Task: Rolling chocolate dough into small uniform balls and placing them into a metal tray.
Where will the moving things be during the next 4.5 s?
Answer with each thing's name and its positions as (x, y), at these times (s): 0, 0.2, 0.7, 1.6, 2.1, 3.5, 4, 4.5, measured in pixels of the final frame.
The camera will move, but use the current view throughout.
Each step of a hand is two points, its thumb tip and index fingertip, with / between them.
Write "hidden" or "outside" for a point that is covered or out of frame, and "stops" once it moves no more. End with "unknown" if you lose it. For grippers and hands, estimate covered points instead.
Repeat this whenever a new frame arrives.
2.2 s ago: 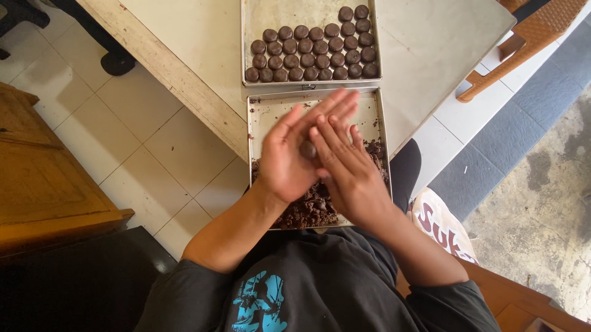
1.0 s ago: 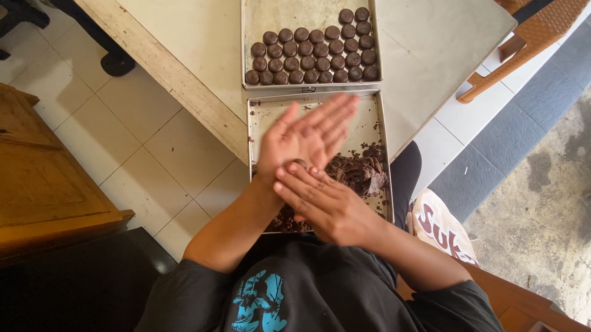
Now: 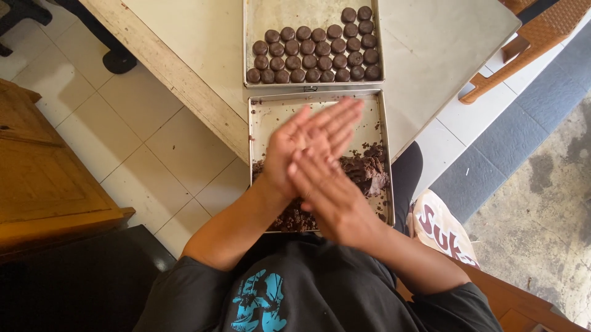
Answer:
chocolate dough ball: (320, 137) (320, 137) (301, 149) (311, 148) (318, 133) (310, 152) (314, 153) (310, 145)
left hand: (307, 107)/(352, 96) (299, 104)/(343, 91) (298, 103)/(344, 91) (296, 97)/(347, 83) (309, 79)/(363, 75) (310, 98)/(357, 83) (305, 100)/(350, 80) (307, 92)/(353, 76)
right hand: (304, 195)/(296, 160) (321, 169)/(317, 133) (298, 194)/(288, 163) (314, 184)/(307, 139) (354, 169)/(344, 121) (328, 194)/(318, 139) (332, 178)/(324, 130) (315, 159)/(317, 134)

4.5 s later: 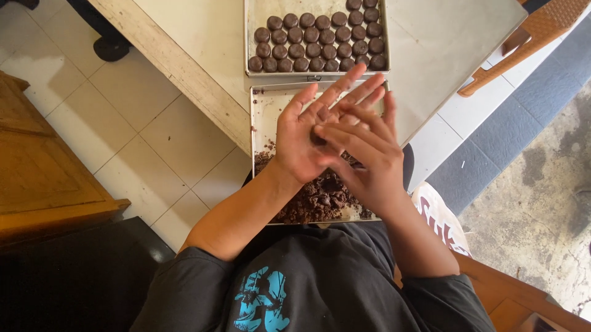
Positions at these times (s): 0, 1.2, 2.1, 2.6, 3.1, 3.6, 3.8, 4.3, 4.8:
chocolate dough ball: (318, 137) (330, 138) (313, 144) (315, 135) (319, 136) (328, 154) (364, 81) (336, 1) (336, 5)
left hand: (316, 82)/(362, 67) (326, 74)/(385, 76) (310, 91)/(355, 73) (309, 89)/(352, 72) (310, 89)/(351, 70) (295, 92)/(341, 70) (300, 107)/(313, 65) (289, 108)/(306, 93) (280, 104)/(293, 87)
right hand: (323, 152)/(325, 125) (329, 143)/(328, 120) (326, 186)/(320, 132) (322, 186)/(312, 141) (318, 181)/(311, 140) (327, 157)/(330, 150) (350, 90)/(363, 77) (335, 7)/outside (332, 0)/(328, 1)

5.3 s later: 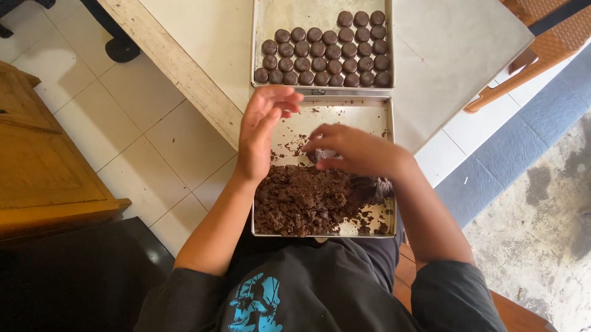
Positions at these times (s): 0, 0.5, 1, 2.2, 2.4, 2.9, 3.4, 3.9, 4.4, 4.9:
chocolate dough piece: (313, 156) (316, 156) (323, 129) (341, 113) (343, 115) (342, 107) (336, 112) (334, 107) (335, 104) (337, 110)
left hand: (280, 109)/(293, 90) (318, 95)/(331, 81) (329, 109)/(332, 96) (331, 118)/(327, 90) (333, 121)/(329, 93) (334, 121)/(337, 112) (336, 119)/(338, 100) (329, 108)/(329, 98) (330, 106)/(331, 97) (334, 109)/(334, 101)
right hand: (315, 159)/(305, 150) (319, 161)/(308, 153) (325, 134)/(318, 121) (328, 118)/(327, 104) (331, 117)/(331, 112) (350, 103)/(345, 99) (342, 112)/(344, 103) (338, 112)/(338, 99) (339, 107)/(339, 94) (338, 110)/(339, 100)

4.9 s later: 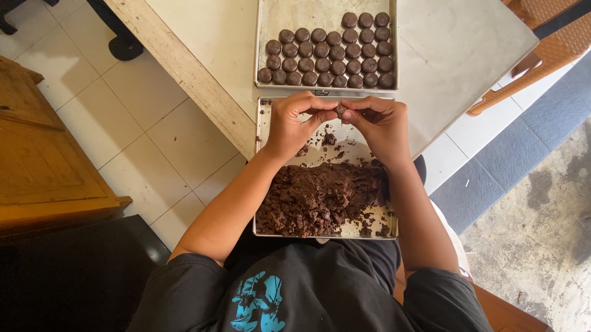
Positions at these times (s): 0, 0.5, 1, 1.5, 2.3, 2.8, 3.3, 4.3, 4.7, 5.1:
left hand: (337, 110)/(337, 102) (336, 108)/(342, 102) (337, 108)/(339, 89) (337, 112)/(339, 98) (336, 111)/(336, 99) (337, 113)/(335, 85) (335, 111)/(337, 98) (336, 115)/(334, 105) (332, 107)/(334, 91) (334, 113)/(334, 102)
right hand: (341, 111)/(343, 101) (342, 112)/(344, 98) (347, 104)/(341, 93) (345, 108)/(347, 91) (339, 114)/(344, 96) (341, 111)/(343, 89) (338, 113)/(341, 102) (332, 117)/(332, 109) (350, 105)/(352, 91) (336, 114)/(341, 96)

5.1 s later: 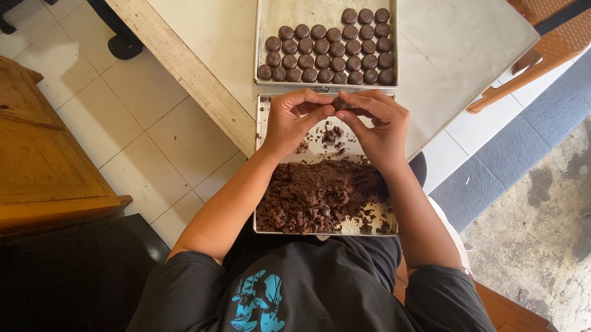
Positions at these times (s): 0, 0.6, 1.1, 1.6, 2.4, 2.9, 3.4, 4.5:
chocolate dough piece: (340, 103) (342, 109) hidden hidden hidden hidden hidden (313, 142)
left hand: (334, 109)/(334, 98) (302, 78)/(324, 65) (311, 89)/(392, 80) (321, 125)/(389, 93) (321, 91)/(380, 89) (330, 113)/(362, 105) (282, 101)/(353, 51) (307, 87)/(362, 79)
right hand: (336, 110)/(341, 92) (341, 117)/(345, 100) (274, 194)/(262, 107) (291, 157)/(287, 68) (270, 223)/(241, 146) (290, 185)/(280, 83) (264, 241)/(229, 156) (333, 182)/(324, 132)

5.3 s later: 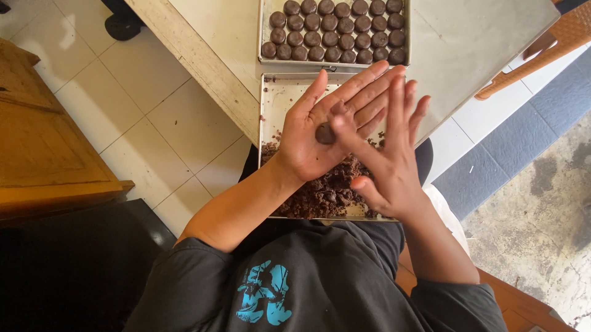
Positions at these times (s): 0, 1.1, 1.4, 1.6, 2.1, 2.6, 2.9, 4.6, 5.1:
chocolate dough piece: (325, 134) (334, 138) (339, 131) (323, 133) (327, 134) (320, 138) (322, 137) hidden outside
left hand: (325, 71)/(387, 63) (321, 69)/(392, 59) (318, 69)/(383, 60) (320, 69)/(381, 52) (326, 72)/(387, 54) (321, 72)/(385, 53) (322, 71)/(384, 53) (289, 93)/(303, 78) (293, 92)/(303, 84)
right hand: (351, 182)/(332, 119) (351, 142)/(346, 115) (334, 144)/(340, 140) (332, 182)/(329, 131) (330, 192)/(318, 131) (335, 192)/(324, 126) (342, 191)/(333, 128) unknown

